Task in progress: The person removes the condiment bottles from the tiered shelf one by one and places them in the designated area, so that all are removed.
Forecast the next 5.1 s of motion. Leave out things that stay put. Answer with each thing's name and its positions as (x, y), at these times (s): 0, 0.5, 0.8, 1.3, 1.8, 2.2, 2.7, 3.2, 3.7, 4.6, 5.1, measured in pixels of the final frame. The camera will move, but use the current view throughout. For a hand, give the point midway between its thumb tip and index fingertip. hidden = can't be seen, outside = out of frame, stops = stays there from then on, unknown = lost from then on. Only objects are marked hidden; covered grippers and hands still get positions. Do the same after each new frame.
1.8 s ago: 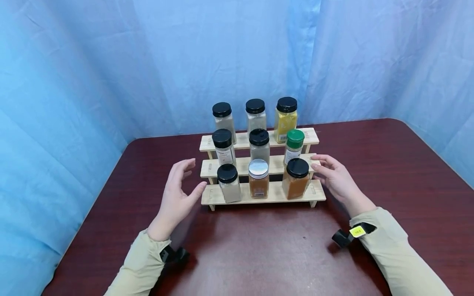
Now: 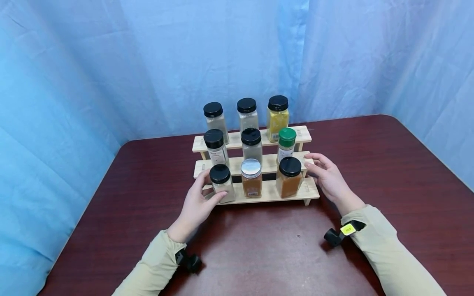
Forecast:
black-lidded jar of off-white powder: (222, 183) (221, 184) (211, 184) (187, 185) (175, 178) (177, 171) (181, 165) (181, 163) (179, 160) (179, 155) (179, 152)
left hand: (227, 180) (225, 181) (215, 181) (190, 184) (179, 175) (180, 168) (185, 163) (184, 159) (182, 156) (182, 149) (181, 150)

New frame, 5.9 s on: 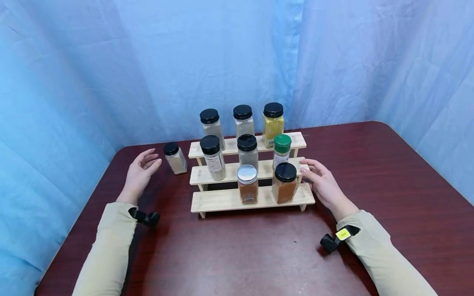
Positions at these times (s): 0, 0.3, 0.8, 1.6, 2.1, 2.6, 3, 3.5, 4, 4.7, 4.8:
left hand: (162, 154) (153, 152) (149, 152) (190, 154) (217, 161) (240, 169) (249, 172) (253, 178) stops

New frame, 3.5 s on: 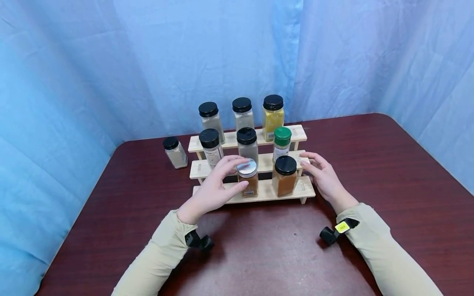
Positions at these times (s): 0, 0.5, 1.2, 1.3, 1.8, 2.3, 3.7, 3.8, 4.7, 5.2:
silver-lidded jar of brown spice: (248, 178) (248, 178) (249, 177) (248, 178) (248, 177) (245, 179) (189, 186) (180, 182) (150, 171) (151, 170)
left hand: (252, 172) (253, 172) (254, 174) (254, 174) (254, 174) (249, 174) (190, 183) (181, 179) (150, 166) (151, 164)

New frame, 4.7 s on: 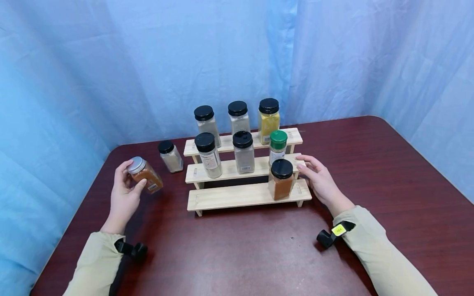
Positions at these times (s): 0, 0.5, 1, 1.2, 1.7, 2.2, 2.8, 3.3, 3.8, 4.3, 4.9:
silver-lidded jar of brown spice: (145, 175) (146, 174) (148, 171) (147, 170) (145, 164) (146, 160) stops
left hand: (144, 170) (145, 168) (148, 166) (147, 165) (145, 159) (147, 155) (147, 153) (142, 150) (144, 147) (150, 147) (171, 151)

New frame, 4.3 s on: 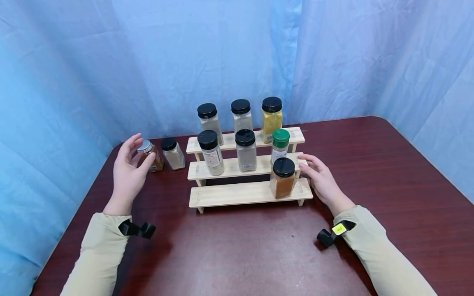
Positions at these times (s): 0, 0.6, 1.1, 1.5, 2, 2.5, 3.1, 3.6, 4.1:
left hand: (153, 144) (174, 148) (202, 155) (219, 155) (246, 161) (264, 167) (281, 177) (286, 180) (286, 176)

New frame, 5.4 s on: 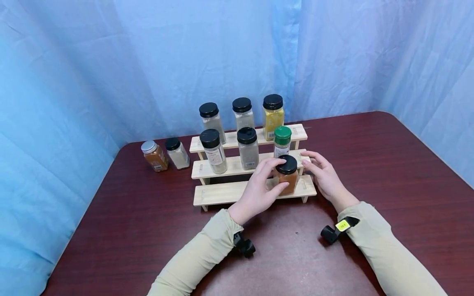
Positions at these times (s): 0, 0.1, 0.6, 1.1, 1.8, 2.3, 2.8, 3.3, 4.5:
black-lidded jar of orange-brown spice: (286, 175) (286, 175) (284, 177) (279, 177) (259, 184) (236, 187) (206, 190) (176, 184) (136, 170)
left hand: (289, 172) (290, 173) (287, 174) (281, 175) (261, 184) (239, 187) (209, 189) (177, 182) (135, 163)

